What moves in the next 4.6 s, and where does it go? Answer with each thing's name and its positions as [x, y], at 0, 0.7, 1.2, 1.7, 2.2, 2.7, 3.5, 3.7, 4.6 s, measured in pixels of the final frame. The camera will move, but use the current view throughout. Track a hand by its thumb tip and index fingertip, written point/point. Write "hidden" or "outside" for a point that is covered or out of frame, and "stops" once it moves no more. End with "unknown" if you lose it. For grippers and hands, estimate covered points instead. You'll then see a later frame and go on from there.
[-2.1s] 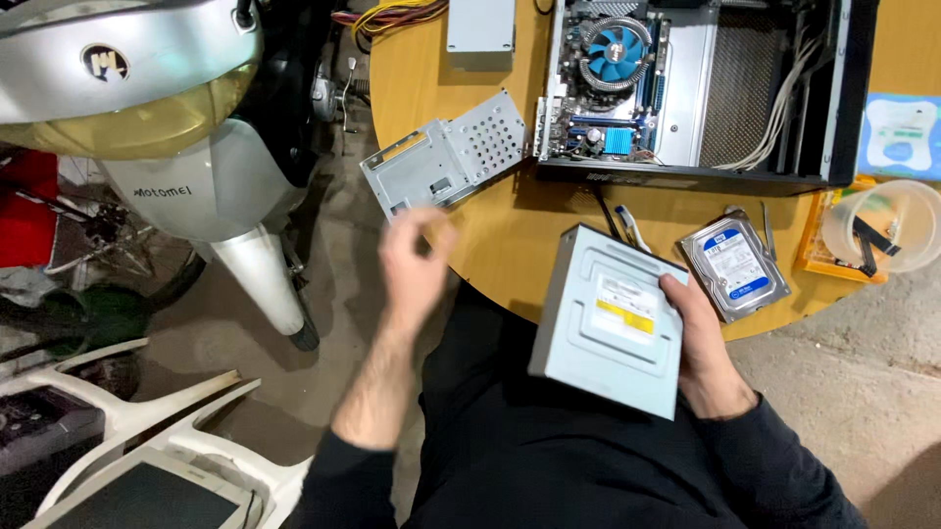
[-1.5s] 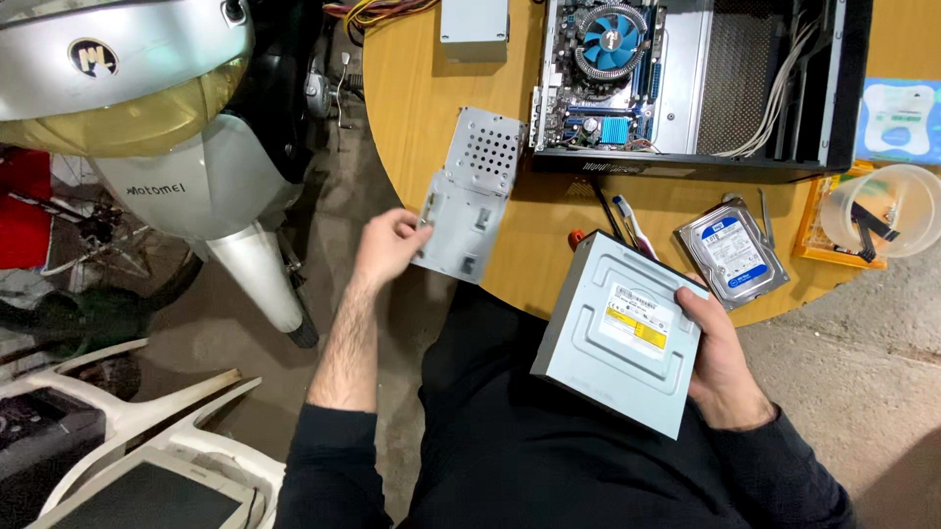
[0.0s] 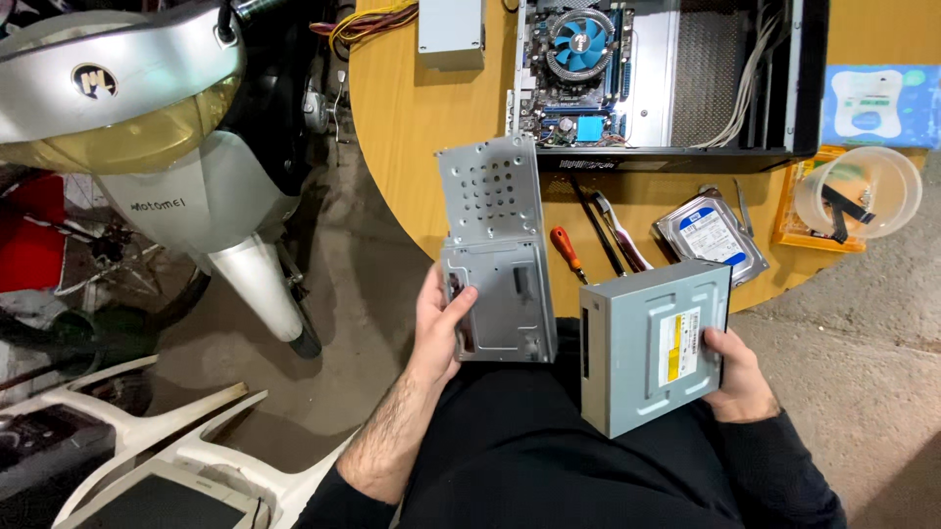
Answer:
grey optical disc drive: [657, 347] [696, 345] [626, 338] [667, 335] [686, 315] [684, 329] [565, 329] [575, 325] [599, 347]
perforated metal drive bracket: [497, 253] [555, 309] [558, 296] [532, 251] [528, 249] [547, 267] [565, 275] [581, 271] [594, 338]
left hand: [474, 286]/[465, 258] [532, 307]/[610, 291] [427, 326]/[514, 281] [504, 287]/[505, 259] [493, 284]/[498, 264] [520, 304]/[504, 261] [507, 297]/[521, 272] [526, 298]/[532, 265] [557, 344]/[555, 315]
right hand: [705, 331]/[681, 317] [666, 257]/[638, 252] [691, 280]/[641, 289] [740, 310]/[664, 231] [742, 310]/[741, 311] [717, 323]/[724, 302] [661, 307]/[635, 269] [669, 296]/[647, 258] [673, 298]/[597, 314]

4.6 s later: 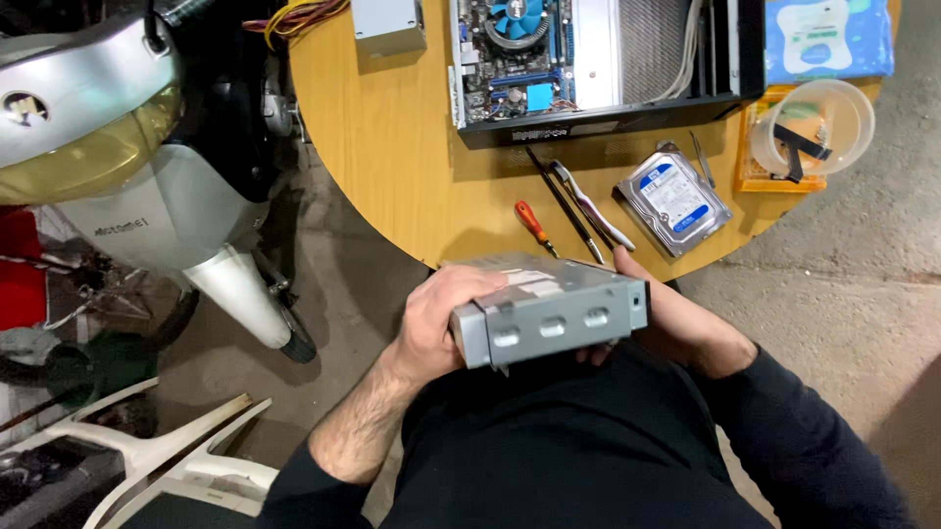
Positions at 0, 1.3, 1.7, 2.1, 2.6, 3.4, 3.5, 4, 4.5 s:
grey optical disc drive: [550, 314] [528, 309] [532, 312] [531, 313] stops
perforated metal drive bracket: [550, 306] [531, 302] [534, 303] [533, 305] stops
left hand: [499, 316]/[496, 287] [487, 344]/[476, 267] [493, 344]/[486, 277] [494, 351]/[488, 279] [494, 349]/[486, 283] [493, 341]/[483, 301] [493, 335]/[483, 298] stops
right hand: [622, 257]/[554, 283] [598, 337]/[555, 263] [600, 344]/[559, 272] [597, 349]/[554, 281] [586, 357]/[559, 290] [578, 352]/[555, 285] [575, 349]/[556, 285] [576, 347]/[559, 284] [579, 341]/[557, 288]

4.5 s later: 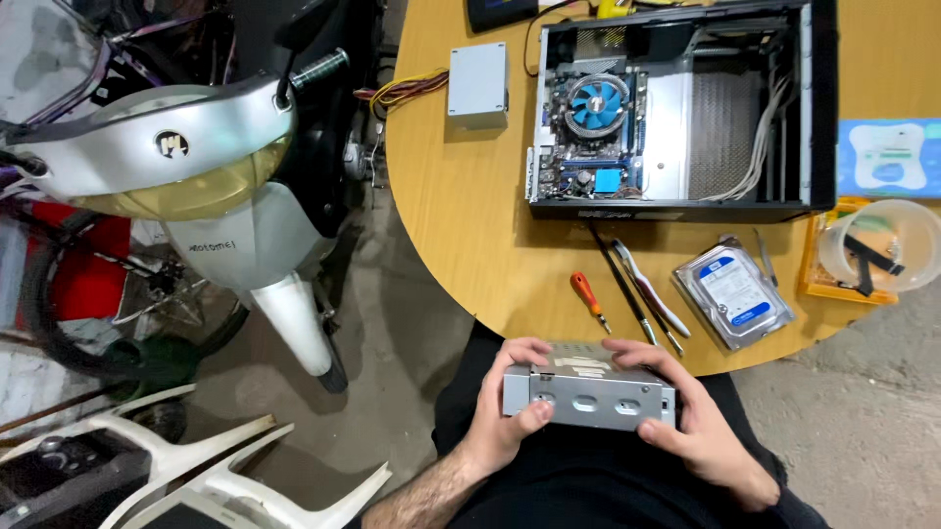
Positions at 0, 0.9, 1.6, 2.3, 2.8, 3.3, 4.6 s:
red and orange screwdriver: [590, 300] [590, 300] [585, 293] [768, 353] [903, 327] [878, 342] [688, 312]
clear plastic tub with screws and black strips: [879, 248] [879, 248] [879, 248] [879, 248] [883, 245] [876, 253] [583, 283]
right hand: [639, 427]/[616, 368] [644, 330]/[647, 312] [601, 314]/[610, 315] [732, 349]/[720, 355] [873, 304]/[900, 275] [872, 306]/[870, 299] [672, 307]/[671, 306]

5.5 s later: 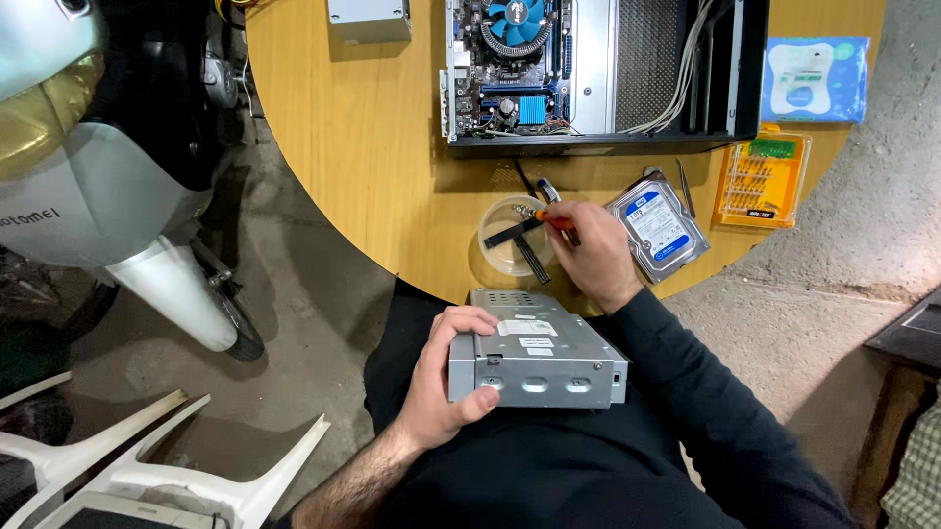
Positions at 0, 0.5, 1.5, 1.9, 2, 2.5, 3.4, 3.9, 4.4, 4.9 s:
grey optical disc drive: [537, 370] [537, 370] [538, 368] [545, 370] [549, 362] [548, 344] stops
perforated metal drive bracket: [538, 353] [538, 353] [535, 351] [547, 353] [552, 348] [553, 337] [547, 339] stops
red and orange screwdriver: [553, 220] [544, 220] [609, 240] [629, 311] [624, 322] [606, 351] [581, 354] [580, 353] [580, 352] [590, 349]
small silver screw: hidden hidden hidden [530, 317] [526, 327] [515, 342] [505, 350] stops
left hand: [497, 391]/[489, 336] [497, 390]/[490, 335] [495, 385]/[488, 327] [509, 387]/[496, 325] [513, 381]/[504, 326] [519, 364]/[498, 306] [530, 367]/[512, 322] [528, 366]/[508, 319] stops
right hand: [547, 226]/[550, 212] [539, 222]/[544, 215] [603, 244]/[630, 229] [631, 313]/[662, 296] [629, 327]/[661, 311] [608, 361]/[650, 344] [582, 364]/[611, 349] [585, 362]/[612, 347] [585, 362]/[611, 347] [591, 351]/[618, 342]

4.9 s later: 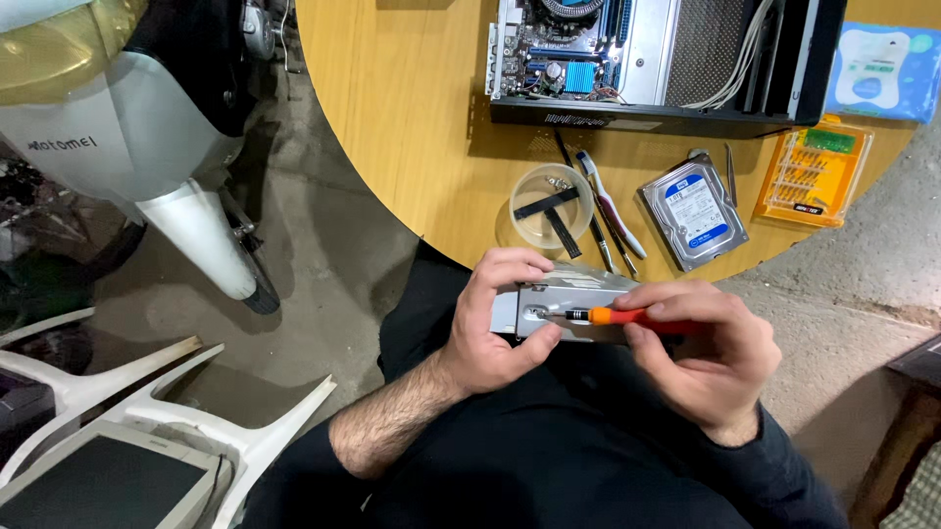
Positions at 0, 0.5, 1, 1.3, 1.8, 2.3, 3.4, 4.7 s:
red and orange screwdriver: [623, 317] [629, 317] [638, 317] [640, 319] [638, 316] [637, 320] [650, 315] [726, 268]
small silver screw: [540, 312] [547, 312] [546, 311] [548, 318] [545, 314] [546, 315] [557, 306] [625, 243]
left hand: [557, 326]/[538, 275] [549, 325]/[539, 280] [548, 321]/[541, 290] [549, 314]/[551, 291] [552, 318]/[541, 306] [551, 320]/[540, 308] [526, 348]/[519, 282] [515, 340]/[532, 278]
right hand: [624, 320]/[654, 313] [632, 320]/[654, 316] [641, 315]/[672, 312] [649, 322]/[680, 314] [641, 318]/[674, 310] [640, 324]/[670, 314] [652, 323]/[686, 306] [742, 270]/[782, 264]

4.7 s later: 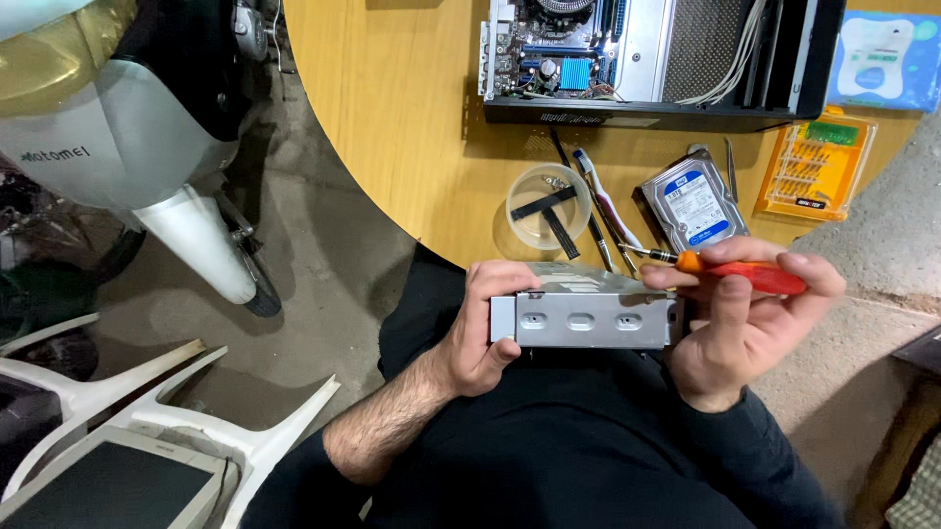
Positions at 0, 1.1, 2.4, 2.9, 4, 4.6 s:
red and orange screwdriver: [723, 270] [704, 277] [697, 277] [699, 277] [695, 281] [676, 327]
small silver screw: [620, 245] [606, 255] [601, 257] [600, 258] [597, 263] [565, 321]
left hand: [510, 349]/[527, 283] [518, 342]/[532, 282] [542, 329]/[531, 284] stops
right hand: [740, 272]/[781, 266] [723, 283]/[763, 276] [714, 282]/[757, 281] [716, 282]/[757, 276] [711, 283]/[754, 279] [660, 334]/[744, 311]

